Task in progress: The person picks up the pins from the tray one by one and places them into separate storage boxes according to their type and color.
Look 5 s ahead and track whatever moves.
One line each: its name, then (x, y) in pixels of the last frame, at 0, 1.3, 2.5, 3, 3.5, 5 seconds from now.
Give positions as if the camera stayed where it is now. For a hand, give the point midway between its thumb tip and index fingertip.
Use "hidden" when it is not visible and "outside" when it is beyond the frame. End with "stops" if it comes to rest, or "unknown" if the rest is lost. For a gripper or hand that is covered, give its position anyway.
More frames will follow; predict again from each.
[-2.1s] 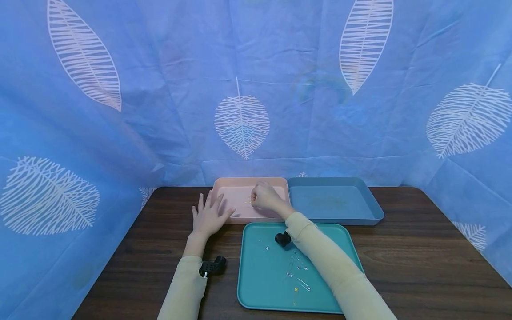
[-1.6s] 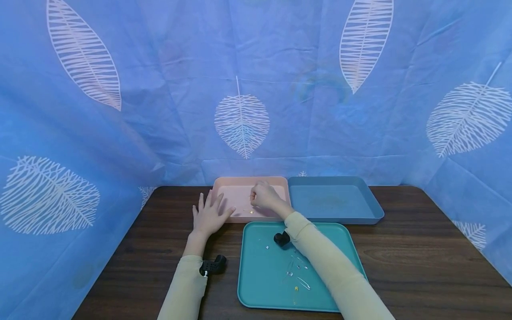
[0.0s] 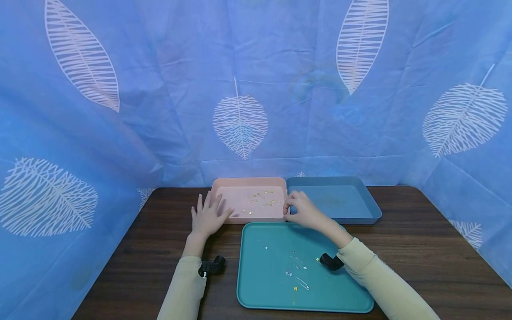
gold safety pin: (319, 260) (319, 260) (319, 260) (323, 263) (306, 255) (275, 220)
right hand: (291, 216) (322, 241) (325, 262) (326, 261) (318, 251) (287, 219)

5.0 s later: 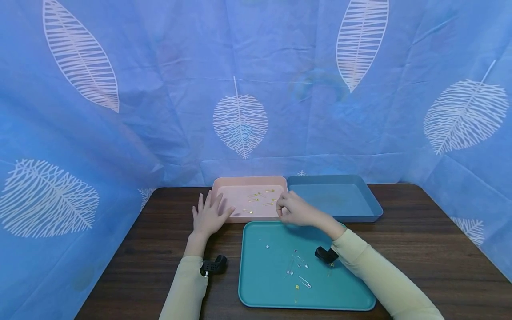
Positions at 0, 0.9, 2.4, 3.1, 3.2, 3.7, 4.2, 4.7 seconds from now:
gold safety pin: (276, 219) (259, 197) hidden hidden hidden hidden hidden hidden
right hand: (288, 218) (273, 201) (268, 201) (284, 214) (288, 216) (306, 223) (320, 231) (332, 245)

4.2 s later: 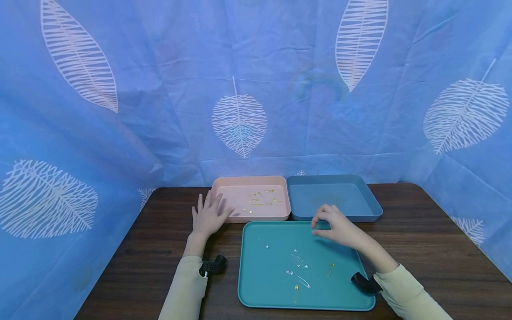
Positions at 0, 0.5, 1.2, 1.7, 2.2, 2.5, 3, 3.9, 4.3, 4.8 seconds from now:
gold safety pin: (330, 269) (330, 269) (330, 269) (330, 269) (330, 269) (328, 268) (321, 259) (301, 237) (290, 226) (274, 216)
right hand: (319, 232) (332, 245) (336, 263) (339, 269) (342, 269) (342, 266) (333, 257) (312, 236) (301, 226) (284, 215)

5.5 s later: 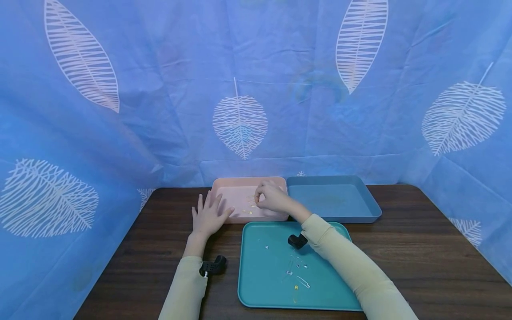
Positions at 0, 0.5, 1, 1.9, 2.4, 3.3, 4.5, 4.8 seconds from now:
gold safety pin: (253, 205) (245, 201) (240, 200) hidden hidden hidden hidden hidden
right hand: (264, 204) (255, 200) (250, 200) (253, 197) (260, 201) (277, 220) (292, 274) (298, 283)

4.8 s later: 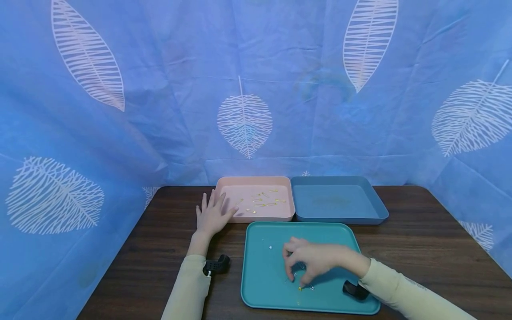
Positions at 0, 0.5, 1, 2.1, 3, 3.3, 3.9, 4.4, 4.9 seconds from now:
gold safety pin: (299, 295) (299, 295) (299, 296) (284, 272) (273, 242) (266, 234) (257, 217) (251, 208) (244, 204)
right hand: (302, 285) (306, 292) (309, 291) (294, 267) (283, 239) (278, 231) (270, 214) (263, 206) (257, 203)

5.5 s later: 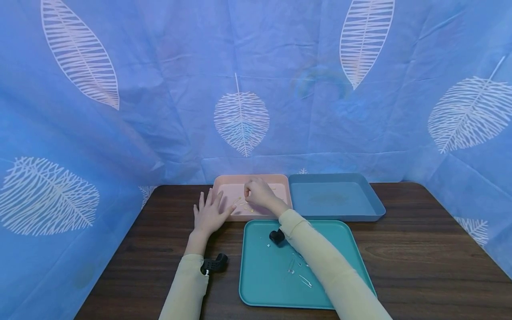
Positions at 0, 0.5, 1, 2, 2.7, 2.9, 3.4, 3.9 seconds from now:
right hand: (254, 198) (262, 198) (280, 197) (324, 201) (358, 200) (363, 199) (372, 201) (374, 203)

